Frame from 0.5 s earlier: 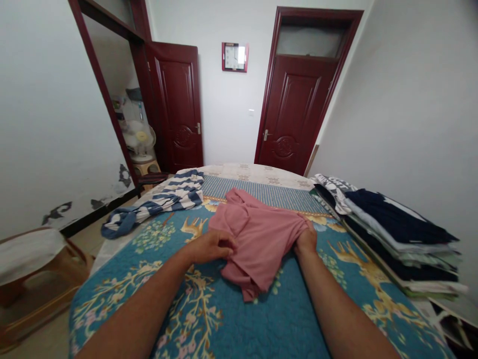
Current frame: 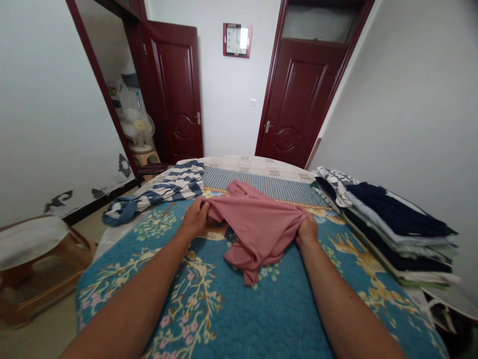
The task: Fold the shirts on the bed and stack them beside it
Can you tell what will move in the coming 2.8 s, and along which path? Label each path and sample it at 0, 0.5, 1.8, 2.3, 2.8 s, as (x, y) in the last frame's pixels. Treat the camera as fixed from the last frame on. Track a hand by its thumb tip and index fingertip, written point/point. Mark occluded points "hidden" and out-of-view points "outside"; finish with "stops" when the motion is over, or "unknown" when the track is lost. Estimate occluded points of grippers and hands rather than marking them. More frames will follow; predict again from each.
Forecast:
pink T-shirt: (255, 225) (238, 220) (222, 216) (237, 209) (228, 213)
left hand: (209, 204)/(211, 206) (184, 194)/(184, 194) (192, 202)/(181, 191) (190, 200)/(189, 185) (189, 201)/(180, 191)
right hand: (296, 212)/(296, 205) (253, 236)/(249, 227) (262, 226)/(262, 212) (298, 204)/(294, 206) (276, 215)/(278, 204)

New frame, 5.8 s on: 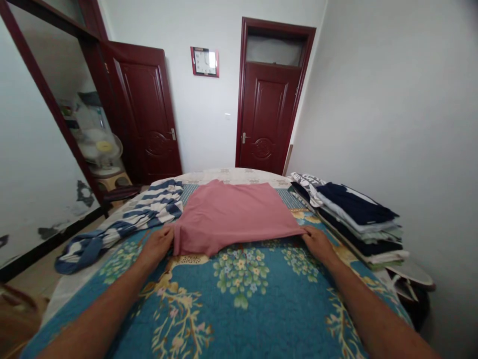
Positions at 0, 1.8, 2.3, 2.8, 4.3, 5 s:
pink T-shirt: (235, 214) (236, 240) hidden hidden (228, 243) (228, 244)
right hand: (302, 232)/(294, 231) (329, 266)/(322, 265) (319, 248)/(311, 245) (285, 233)/(287, 224) (285, 232)/(287, 223) (277, 238)/(277, 227)

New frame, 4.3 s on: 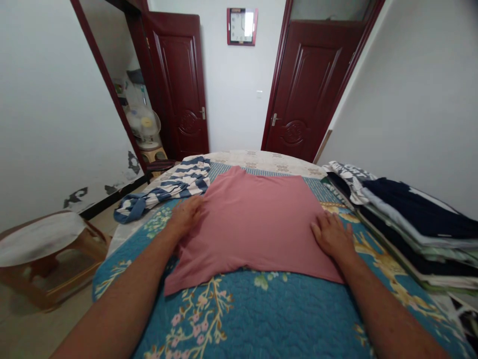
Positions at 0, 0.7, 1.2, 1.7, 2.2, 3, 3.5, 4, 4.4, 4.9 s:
left hand: (203, 209)/(208, 203) (209, 190)/(207, 191) (203, 185)/(201, 183) (226, 244)/(227, 226) (224, 249)/(219, 249) (213, 245)/(220, 228) (214, 239)/(214, 222) (217, 238)/(213, 220) (212, 246)/(215, 228) (183, 295)/(192, 278)
right hand: (312, 224)/(316, 215) (302, 228)/(304, 217) (302, 228)/(304, 216) (313, 224)/(316, 217) (309, 220)/(308, 211) (287, 193)/(291, 189) (296, 194)/(300, 193) (311, 207)/(315, 205) (321, 231)/(321, 225) (337, 283)/(329, 265)

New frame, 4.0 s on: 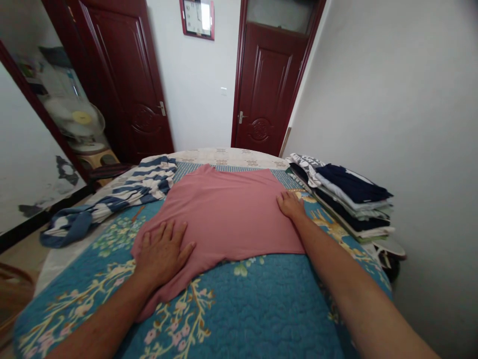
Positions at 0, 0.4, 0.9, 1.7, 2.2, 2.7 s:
pink T-shirt: (224, 216) (224, 216) (230, 225) (234, 215) (236, 204) (227, 199)
left hand: (191, 242)/(184, 224) (186, 251)/(186, 231) (154, 312)/(164, 290) (171, 238)/(167, 222) (169, 206)/(173, 199) (167, 196)/(162, 191)
right hand: (278, 196)/(281, 193) (288, 215)/(287, 210) (303, 255)/(296, 242) (309, 243)/(303, 238) (308, 222)/(309, 227) (291, 196)/(289, 193)

